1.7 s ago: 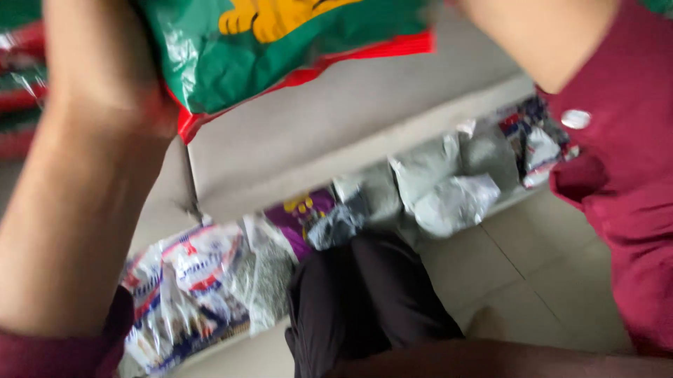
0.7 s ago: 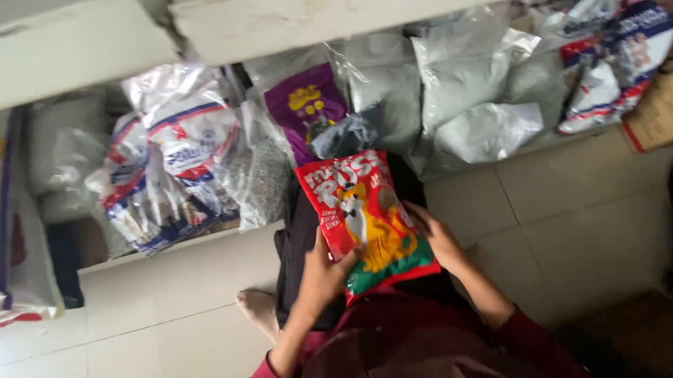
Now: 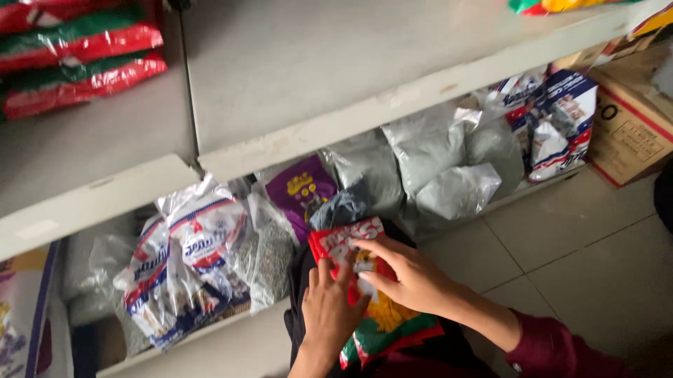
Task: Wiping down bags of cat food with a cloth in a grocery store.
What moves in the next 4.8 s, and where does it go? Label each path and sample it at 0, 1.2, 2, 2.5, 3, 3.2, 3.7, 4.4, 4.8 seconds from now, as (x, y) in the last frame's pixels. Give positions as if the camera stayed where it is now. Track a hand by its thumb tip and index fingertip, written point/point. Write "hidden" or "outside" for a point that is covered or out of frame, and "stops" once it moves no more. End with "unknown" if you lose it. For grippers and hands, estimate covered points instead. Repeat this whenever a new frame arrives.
red Mister Puss cat food bag: (373, 292) hidden (349, 220) (349, 220) hidden hidden hidden hidden hidden
red Mister Puss cat food bag: hidden outside outside (384, 281) (377, 290) (379, 288) (355, 300) (363, 276) (370, 286)
left hand: (367, 300)/(350, 249) outside outside (376, 304)/(343, 271) (380, 321)/(348, 286) (379, 318)/(342, 284) (356, 334)/(327, 309) (362, 312)/(338, 275) (372, 331)/(336, 284)
right hand: (363, 273)/(355, 238) outside unknown

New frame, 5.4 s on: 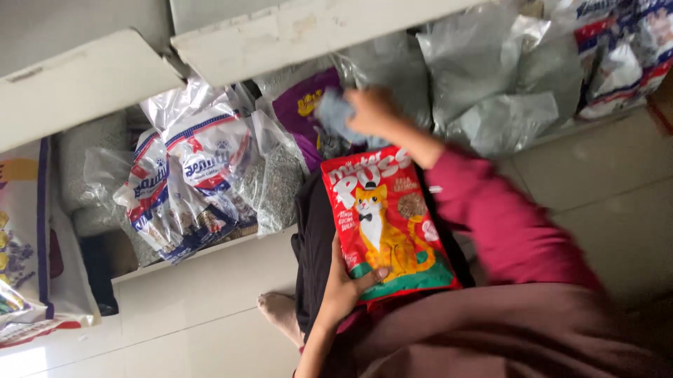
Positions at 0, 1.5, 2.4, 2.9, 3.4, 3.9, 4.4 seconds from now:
red Mister Puss cat food bag: (383, 223) (388, 224) (387, 221) (388, 226) (387, 225) (381, 209) (377, 228)
blue-grey cloth: (342, 116) (366, 147) (353, 214) (376, 162) (352, 165) (360, 223) (376, 174)
left hand: (387, 272)/(352, 224) (391, 265)/(351, 223) (388, 274)/(363, 236) (388, 268)/(351, 225) (385, 270)/(352, 226) (380, 280)/(361, 241) (385, 271)/(352, 224)
right hand: (354, 123)/(353, 111) (371, 161)/(378, 150) (355, 249)/(346, 222) (371, 187)/(378, 171) (336, 196)/(336, 174) (364, 275)/(352, 245) (379, 226)/(378, 195)

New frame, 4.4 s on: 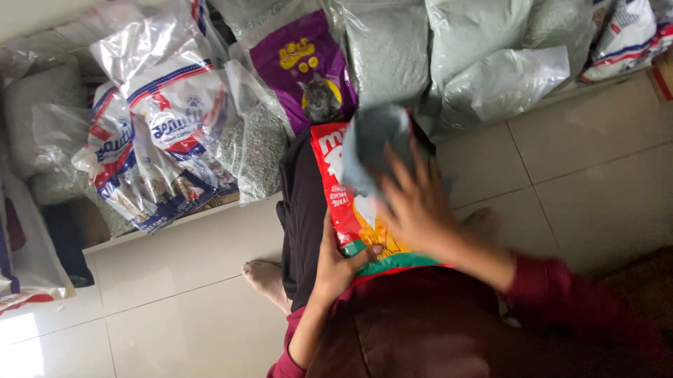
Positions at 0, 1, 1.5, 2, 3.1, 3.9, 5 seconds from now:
red Mister Puss cat food bag: (370, 205) (370, 183) (372, 202) (383, 202) (376, 184) (379, 192) (380, 192)
blue-grey cloth: (379, 152) (379, 204) (374, 145) (360, 120) (352, 192) (407, 188) (417, 252)
left hand: (378, 250)/(343, 200) (372, 249)/(343, 204) (375, 248)/(342, 202) (384, 251)/(348, 202) (377, 266)/(351, 215) (345, 266)/(347, 216) (337, 236)/(348, 215)
right hand: (373, 203)/(373, 169) (364, 247)/(357, 203) (355, 187)/(356, 146) (356, 138)/(361, 116) (347, 230)/(340, 206) (398, 242)/(391, 213) (430, 290)/(405, 280)

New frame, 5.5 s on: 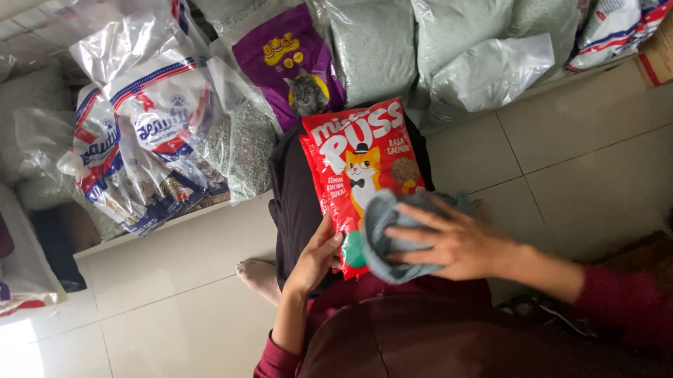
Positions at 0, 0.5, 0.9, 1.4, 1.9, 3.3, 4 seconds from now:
red Mister Puss cat food bag: (366, 181) (368, 178) (371, 179) (368, 184) (374, 195) (383, 198) (385, 196)
blue-grey cloth: (405, 233) (385, 246) (380, 244) (405, 230) (364, 121) (361, 121) (355, 133)
left hand: (340, 235)/(339, 207) (341, 246)/(337, 218) (343, 246)/(337, 217) (350, 252)/(336, 206) (357, 268)/(339, 206) (367, 272)/(348, 210) (367, 266)/(353, 206)
right hand: (422, 271)/(391, 262) (391, 281)/(362, 273) (379, 282)/(351, 274) (411, 278)/(400, 258) (348, 126)/(343, 106) (344, 137)/(359, 122) (323, 161)/(330, 133)

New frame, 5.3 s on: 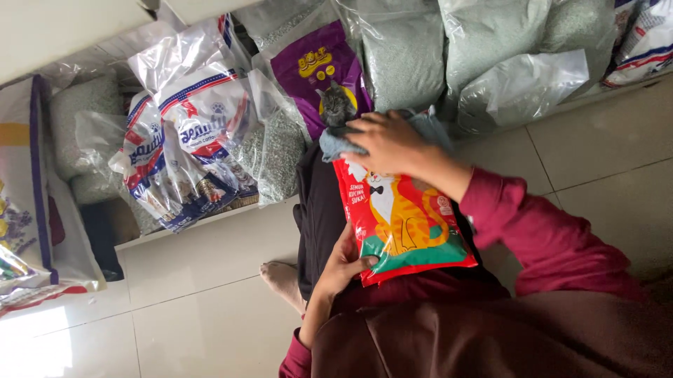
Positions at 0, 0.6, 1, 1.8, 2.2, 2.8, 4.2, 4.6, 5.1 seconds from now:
red Mister Puss cat food bag: (399, 202) (395, 202) (383, 187) (391, 194) (395, 205) (399, 208) (397, 203) (390, 187) (388, 201)
blue-grey cloth: (379, 136) (388, 116) (387, 233) (399, 241) (387, 122) (367, 138) (381, 124) (379, 233) (374, 162)
left hand: (378, 264)/(369, 213) (373, 261)/(363, 214) (360, 263)/(352, 230) (368, 263)/(358, 220) (374, 259)/(361, 213) (379, 270)/(363, 214) (369, 265)/(359, 210) (361, 261)/(358, 232) (359, 269)/(355, 233)
right hand: (346, 165)/(348, 145) (387, 143)/(384, 117) (373, 270)/(355, 241) (387, 281)/(367, 248) (380, 147)/(383, 126) (340, 161)/(348, 146) (357, 149)/(359, 126) (369, 276)/(354, 244) (364, 214)/(367, 188)

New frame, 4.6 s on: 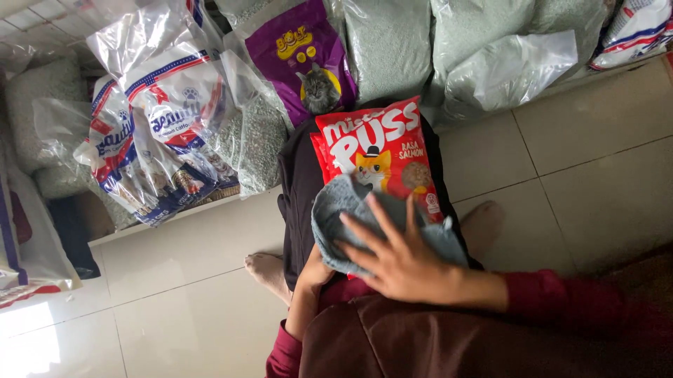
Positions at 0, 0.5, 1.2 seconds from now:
red Mister Puss cat food bag: (381, 176) (379, 191) (373, 191)
blue-grey cloth: (370, 226) (364, 152) (375, 157)
left hand: (352, 253)/(348, 223) (351, 261)/(346, 224) (353, 260)/(344, 208)
right hand: (361, 270)/(345, 237) (354, 206)/(357, 179) (364, 211)/(361, 176)

